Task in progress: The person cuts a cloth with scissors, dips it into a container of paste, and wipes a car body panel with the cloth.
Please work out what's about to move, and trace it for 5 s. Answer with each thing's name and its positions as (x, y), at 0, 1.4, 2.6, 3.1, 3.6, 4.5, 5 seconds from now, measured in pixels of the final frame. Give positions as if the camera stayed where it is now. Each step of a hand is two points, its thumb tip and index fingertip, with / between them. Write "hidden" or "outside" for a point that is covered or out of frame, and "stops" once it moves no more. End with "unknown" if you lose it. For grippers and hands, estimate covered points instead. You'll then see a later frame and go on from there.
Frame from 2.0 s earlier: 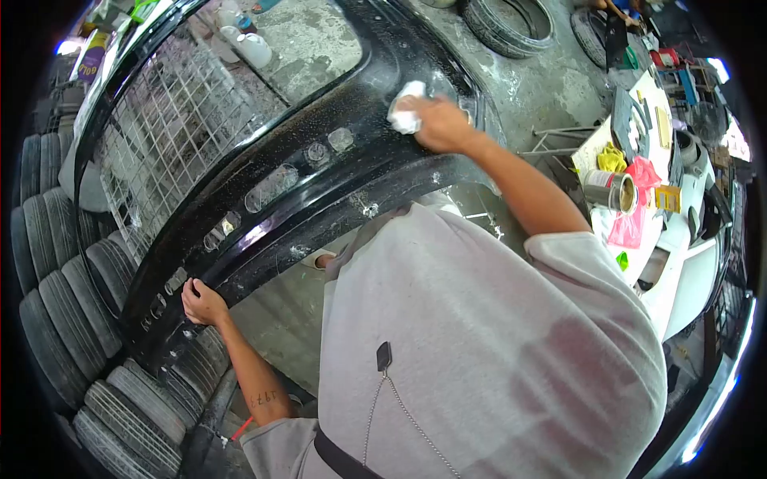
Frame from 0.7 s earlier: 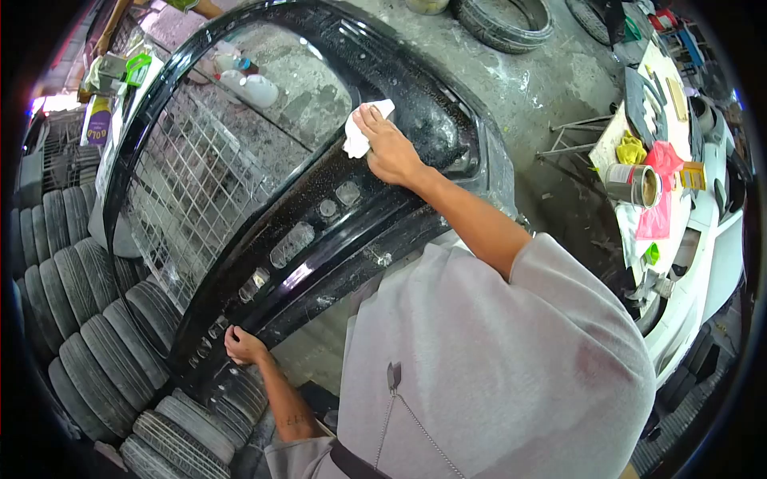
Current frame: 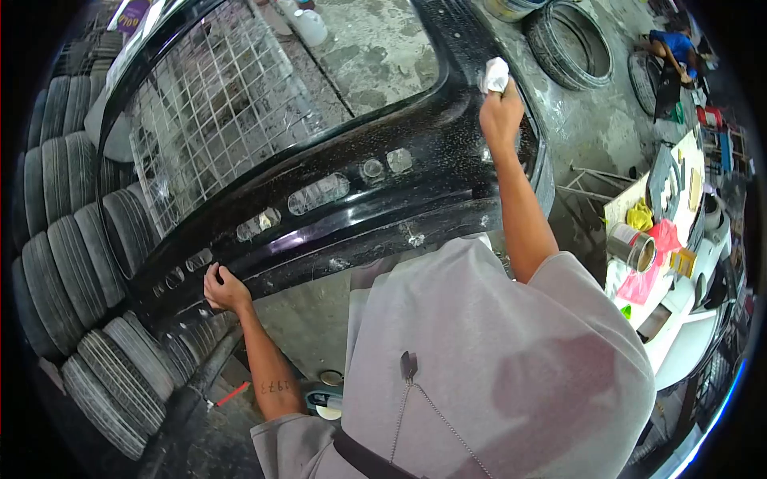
white cloth: (494, 77) (261, 168) (324, 164) (353, 168) (432, 155) (362, 184) (393, 177)
right hand: (485, 89)/(485, 77) (278, 180)/(257, 177) (332, 171)/(324, 168) (370, 174)/(352, 167) (430, 156)/(420, 147) (378, 177)/(370, 176) (411, 171)/(401, 170)

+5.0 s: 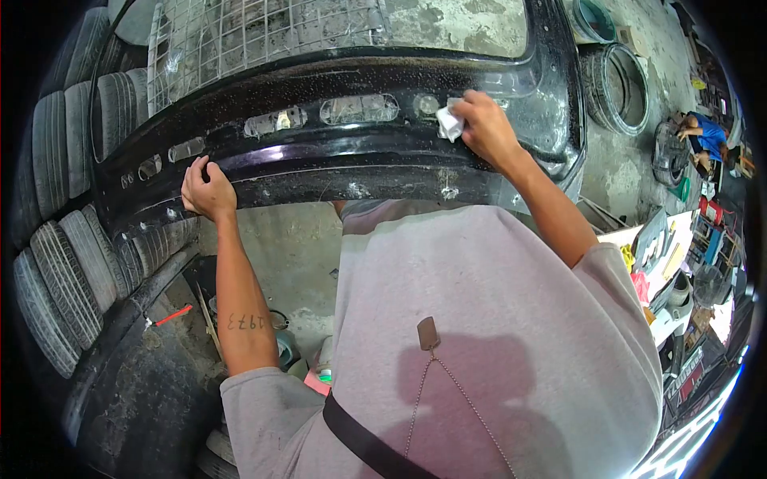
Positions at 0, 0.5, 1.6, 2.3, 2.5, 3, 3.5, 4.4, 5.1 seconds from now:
white cloth: (451, 121) (360, 132) (493, 130) (398, 160) (485, 163) (457, 172) (429, 165) (437, 165) (288, 176)
right hand: (471, 123)/(462, 117) (378, 146)/(364, 136) (500, 132)/(501, 122) (424, 169)/(403, 162) (492, 169)/(478, 158) (476, 177)/(452, 165) (457, 186)/(438, 172) (438, 161)/(433, 150) (282, 170)/(277, 164)

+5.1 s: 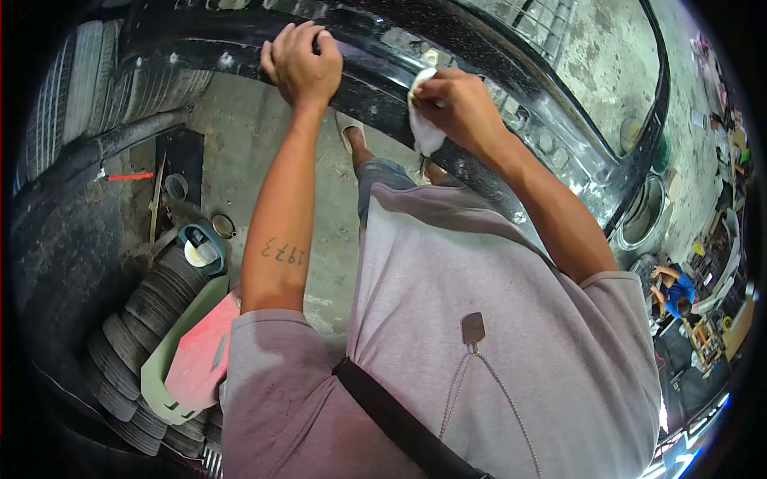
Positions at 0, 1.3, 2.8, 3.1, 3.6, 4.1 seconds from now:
white cloth: (423, 114) (523, 154) (481, 96) (537, 246) hidden hidden
left hand: (323, 34)/(321, 26) (235, 25)/(233, 17) stops
right hand: (421, 104)/(420, 94) (484, 131)/(502, 146) (479, 114)/(469, 96) (556, 263)/(562, 252) unknown

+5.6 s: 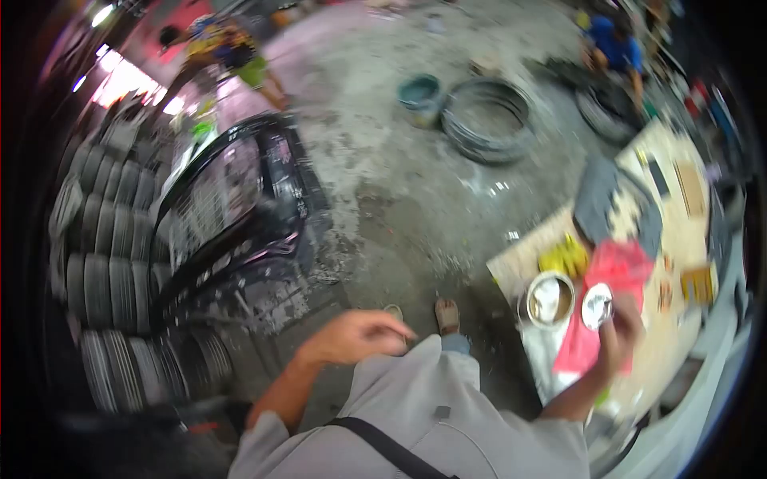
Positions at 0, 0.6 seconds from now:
left hand: (391, 351)/(400, 344) outside
right hand: (597, 319)/(606, 299) outside

